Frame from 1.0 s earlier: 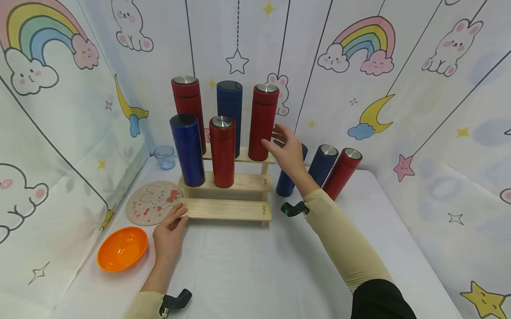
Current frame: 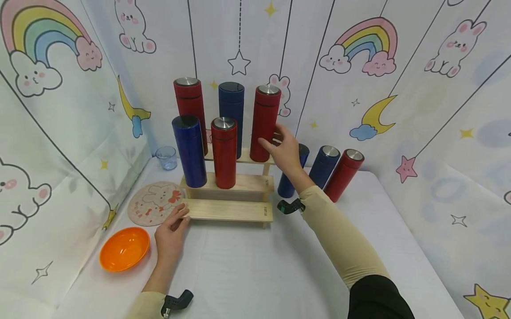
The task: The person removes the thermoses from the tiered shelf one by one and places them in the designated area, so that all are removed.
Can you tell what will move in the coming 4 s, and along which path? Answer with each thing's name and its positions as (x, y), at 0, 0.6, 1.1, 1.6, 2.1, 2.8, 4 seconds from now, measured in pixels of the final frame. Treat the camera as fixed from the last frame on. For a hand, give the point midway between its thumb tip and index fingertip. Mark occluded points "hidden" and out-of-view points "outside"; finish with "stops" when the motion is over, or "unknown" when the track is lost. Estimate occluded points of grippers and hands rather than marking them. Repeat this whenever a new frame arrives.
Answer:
red thermos with steel lid: (264, 123) (266, 125) (271, 129) (277, 134) (284, 140) (294, 154) (302, 178)
right hand: (266, 130) (268, 132) (272, 137) (278, 142) (285, 149) (295, 161) (303, 185)

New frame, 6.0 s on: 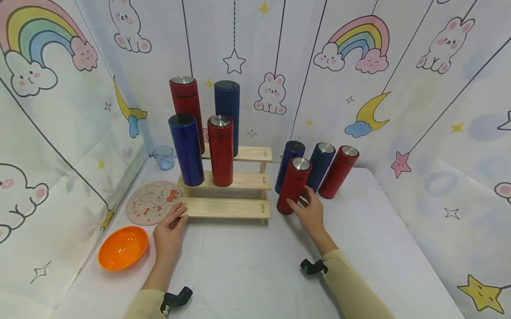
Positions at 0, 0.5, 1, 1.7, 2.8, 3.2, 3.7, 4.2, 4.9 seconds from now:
right hand: (295, 192) (295, 192) (301, 199) (290, 204) (242, 165) (235, 160) (230, 158) (225, 155) (225, 154)

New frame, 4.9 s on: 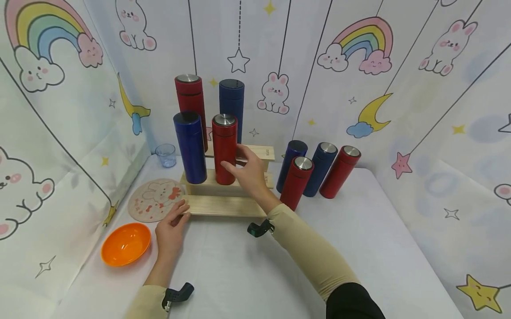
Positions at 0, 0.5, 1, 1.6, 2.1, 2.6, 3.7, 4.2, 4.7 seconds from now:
red thermos with steel lid: (225, 150) (229, 153) (238, 156) (248, 164) (254, 168) (261, 178) (285, 194) (298, 196) (307, 197)
right hand: (228, 152) (232, 156) (242, 161) (251, 168) (257, 173) (265, 182) (289, 199) (301, 202) (311, 203)

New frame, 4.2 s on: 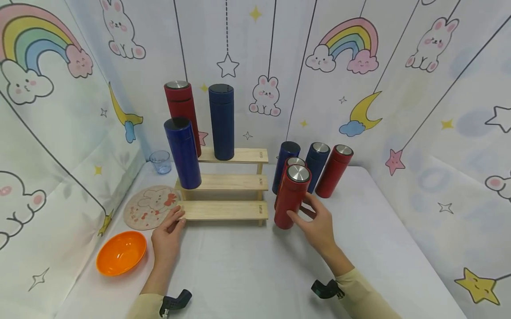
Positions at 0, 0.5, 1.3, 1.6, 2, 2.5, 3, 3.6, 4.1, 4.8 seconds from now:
red thermos with steel lid: (291, 196) (301, 197) (312, 191) (314, 189) (316, 188) stops
right hand: (295, 202) (305, 202) (317, 196) (320, 193) (322, 193) (323, 192) (324, 192) (323, 193) (333, 192) (334, 193)

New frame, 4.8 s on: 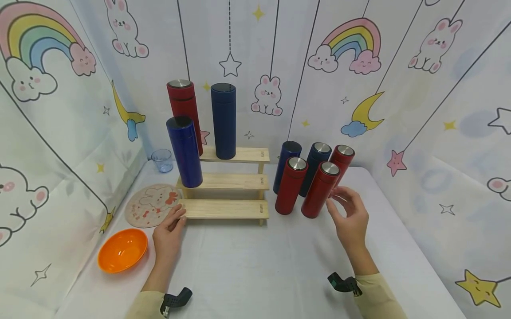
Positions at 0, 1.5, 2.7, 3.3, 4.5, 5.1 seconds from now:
right hand: (335, 193) (283, 177) (247, 162) (228, 151) (193, 150) (188, 152)

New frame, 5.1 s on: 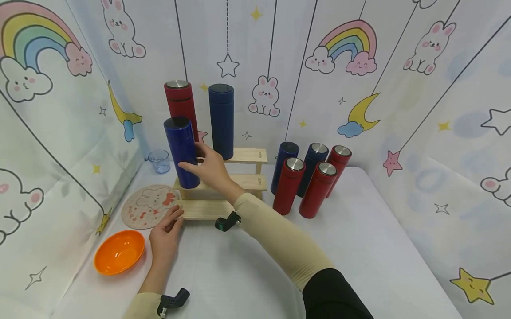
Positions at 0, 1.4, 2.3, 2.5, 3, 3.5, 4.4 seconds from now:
glossy blue thermos with dark lid: (183, 152) (207, 157) (230, 166) (238, 167) (249, 174) (263, 182) (292, 193)
right hand: (186, 152) (210, 158) (233, 166) (240, 169) (252, 176) (267, 185) (297, 198)

